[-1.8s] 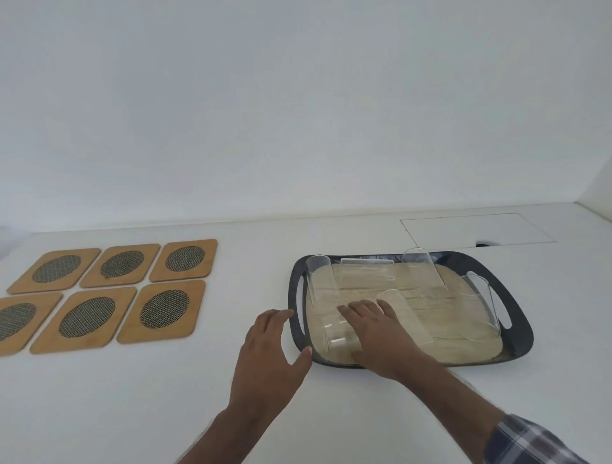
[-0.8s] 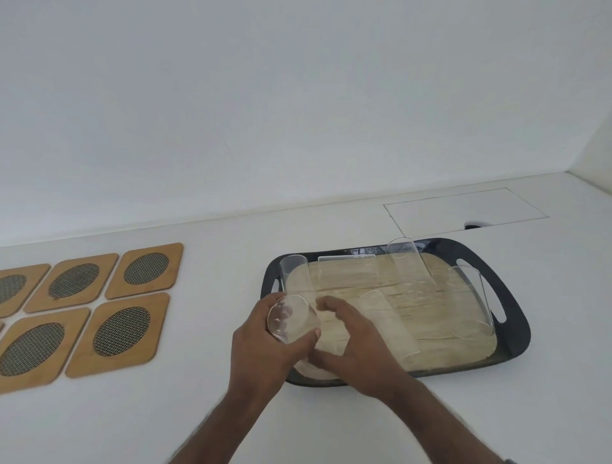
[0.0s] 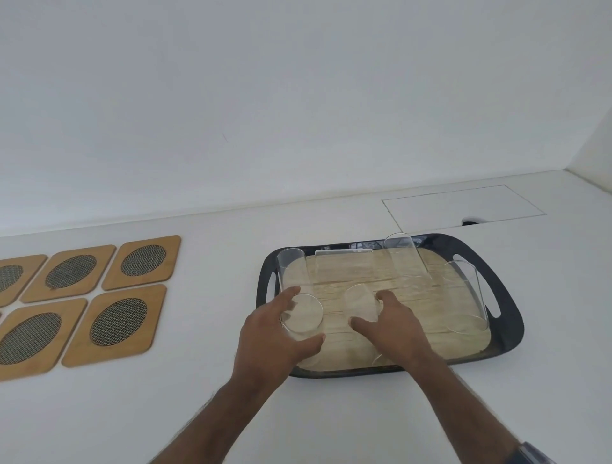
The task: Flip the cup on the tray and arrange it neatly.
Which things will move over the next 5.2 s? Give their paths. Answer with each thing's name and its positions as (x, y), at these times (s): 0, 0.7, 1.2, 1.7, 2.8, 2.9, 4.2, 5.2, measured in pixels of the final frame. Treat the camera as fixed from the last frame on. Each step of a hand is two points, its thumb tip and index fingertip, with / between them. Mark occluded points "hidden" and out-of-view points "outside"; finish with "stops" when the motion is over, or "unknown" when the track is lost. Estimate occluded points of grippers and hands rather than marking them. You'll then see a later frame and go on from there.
clear glass cup: (344, 265) (344, 265) (344, 265) (344, 265) (340, 255) (343, 243) (354, 263) (351, 267)
left hand: (325, 340)/(302, 287) (324, 344)/(299, 297) (276, 281)/(264, 271) (308, 274)/(298, 258) (319, 300)/(306, 254) (319, 299)/(305, 255) (302, 268)/(301, 245) (307, 274)/(308, 243)
right hand: (349, 318)/(373, 294) (342, 344)/(356, 295) (389, 301)/(382, 280) (347, 257)/(347, 233) (338, 274)/(343, 239) (340, 268)/(350, 237) (338, 289)/(345, 252) (407, 257)/(417, 234)

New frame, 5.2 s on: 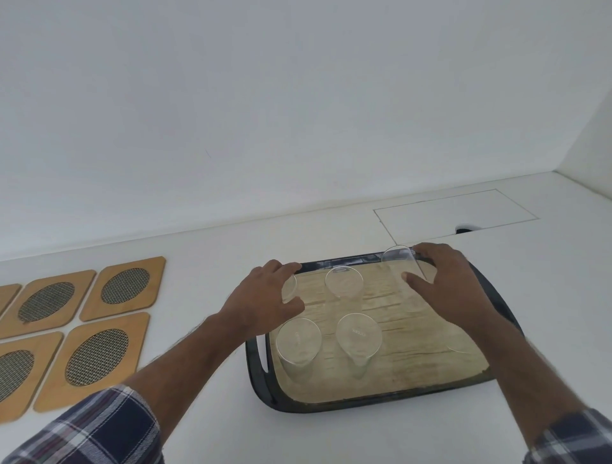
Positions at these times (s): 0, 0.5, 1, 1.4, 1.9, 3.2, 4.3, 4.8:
clear glass cup: (405, 273) (405, 271) (395, 270) (411, 266) (401, 276) (392, 275) stops
clear glass cup: (465, 305) (465, 305) (465, 305) (465, 305) (465, 305) (450, 310) (464, 293) (479, 299)
left hand: (299, 297)/(298, 263) (299, 301)/(294, 257) (300, 305)/(285, 272) (299, 305)/(284, 271) (298, 306)/(281, 272) (297, 314)/(278, 276) stops
right hand: (403, 275)/(412, 249) (397, 288)/(420, 263) (388, 294)/(408, 261) (396, 272)/(424, 249) (382, 281)/(400, 266) (434, 301)/(461, 276) (446, 321)/(482, 286) (451, 307)/(487, 275)

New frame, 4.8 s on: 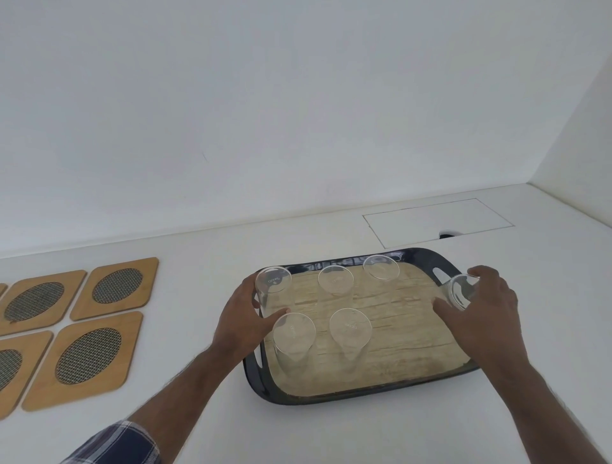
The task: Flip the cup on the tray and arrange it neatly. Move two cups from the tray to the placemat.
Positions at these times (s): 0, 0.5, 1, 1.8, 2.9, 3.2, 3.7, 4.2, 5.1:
clear glass cup: (295, 341) (295, 341) (295, 341) (295, 341) (286, 351) (266, 349) (187, 355) outside outside
clear glass cup: (350, 335) (350, 335) (350, 335) (350, 335) (351, 339) (351, 335) (319, 322) (161, 325) outside
clear glass cup: (459, 295) (443, 299) (439, 293) (445, 302) (445, 302) (445, 302) (445, 302) hidden hidden
left hand: (289, 310)/(271, 277) (289, 312)/(270, 276) (290, 316)/(272, 278) (256, 356)/(238, 320) (309, 379)/(282, 335) (292, 377)/(263, 331) (220, 372)/(183, 334) (56, 392)/(7, 360) outside
right hand: (434, 303)/(466, 273) (421, 304)/(439, 273) (413, 303)/(445, 265) (452, 323)/(480, 287) (334, 371)/(363, 323) (329, 363)/(357, 319) (294, 347)/(324, 306) (134, 359)/(167, 307) outside

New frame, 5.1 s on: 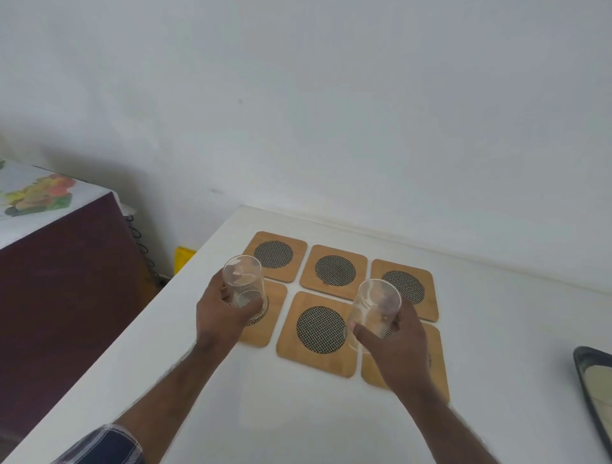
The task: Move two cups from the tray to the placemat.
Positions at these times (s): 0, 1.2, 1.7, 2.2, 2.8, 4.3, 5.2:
clear glass cup: (373, 313) (278, 234) (274, 232) stops
clear glass cup: (607, 402) (607, 402) (607, 402) (607, 402) (607, 402) outside (556, 383)
left hand: (265, 301)/(244, 269) (259, 304)/(233, 281) (265, 304)/(223, 268) (261, 301)/(217, 271) (375, 356)/(349, 322) outside outside
right hand: (350, 328)/(375, 297) (265, 247)/(284, 228) (258, 245)/(283, 226) (305, 294)/(327, 274) (508, 377)/(526, 359) outside outside

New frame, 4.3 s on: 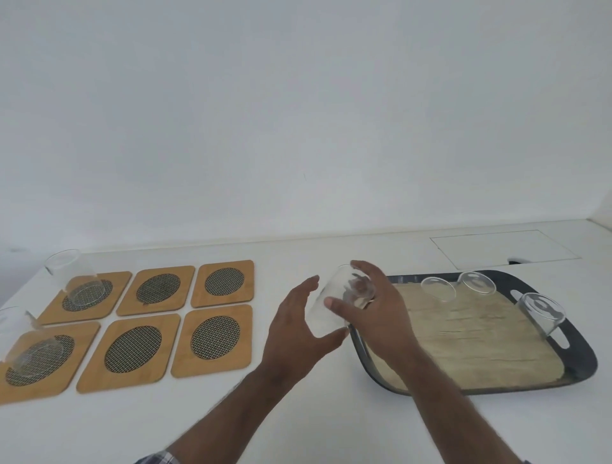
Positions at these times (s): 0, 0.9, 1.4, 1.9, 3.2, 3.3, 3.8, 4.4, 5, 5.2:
clear glass cup: (339, 299) (299, 310) (284, 314) (264, 311) (119, 324) (122, 325) (134, 329) (126, 327) (122, 331) (122, 331)
clear glass cup: (436, 296) (436, 298) (426, 292) (386, 282) (177, 287) (173, 278) (155, 269) (151, 271) stops
left hand: (346, 330)/(318, 278) (317, 336)/(303, 302) (304, 337)/(283, 303) (286, 333)/(262, 299) (138, 335)/(112, 308) (138, 337)/(116, 313) (142, 339)/(121, 321) (139, 340)/(112, 314) (191, 361)/(158, 323) (267, 369)/(234, 327)
right hand: (326, 302)/(349, 263) (415, 306)/(455, 294) (403, 298)/(438, 295) (362, 289)/(391, 278) (152, 302)/(175, 279) (145, 295)/(170, 273) (136, 281)/(159, 264) (137, 281)/(175, 261) (260, 310)/(282, 289) (339, 311)/(355, 296)

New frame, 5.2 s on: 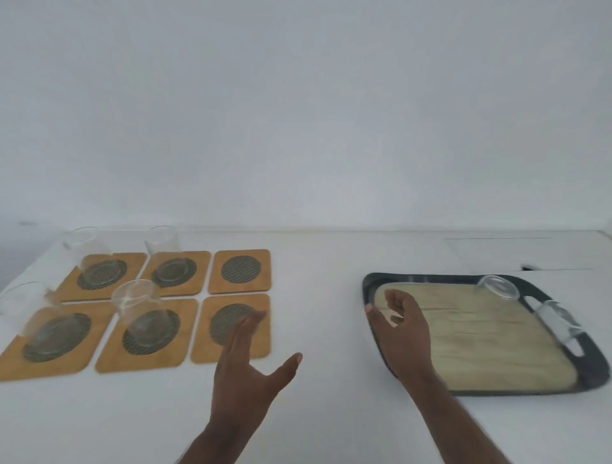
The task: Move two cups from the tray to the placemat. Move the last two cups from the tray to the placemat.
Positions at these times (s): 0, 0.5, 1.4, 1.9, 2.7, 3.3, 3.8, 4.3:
clear glass cup: (493, 294) (495, 294) (445, 296) (407, 299) (376, 295) (289, 289) (229, 300) (227, 303)
clear glass cup: (553, 323) (553, 323) (553, 323) (553, 323) (547, 318) (430, 289) (337, 270) (289, 261)
left hand: (300, 360)/(270, 316) (384, 341)/(356, 301) (453, 347)/(414, 277) (433, 329)/(419, 291) (408, 324)/(393, 285) (319, 306)/(291, 276) (261, 311)/(234, 287) (259, 313)/(228, 289)
right hand: (369, 307)/(384, 293) (485, 298)/(497, 284) (447, 293)/(468, 266) (471, 289)/(475, 274) (516, 317)/(552, 324) (407, 298)/(433, 283) (317, 284)/(338, 263) (272, 278)/(291, 257)

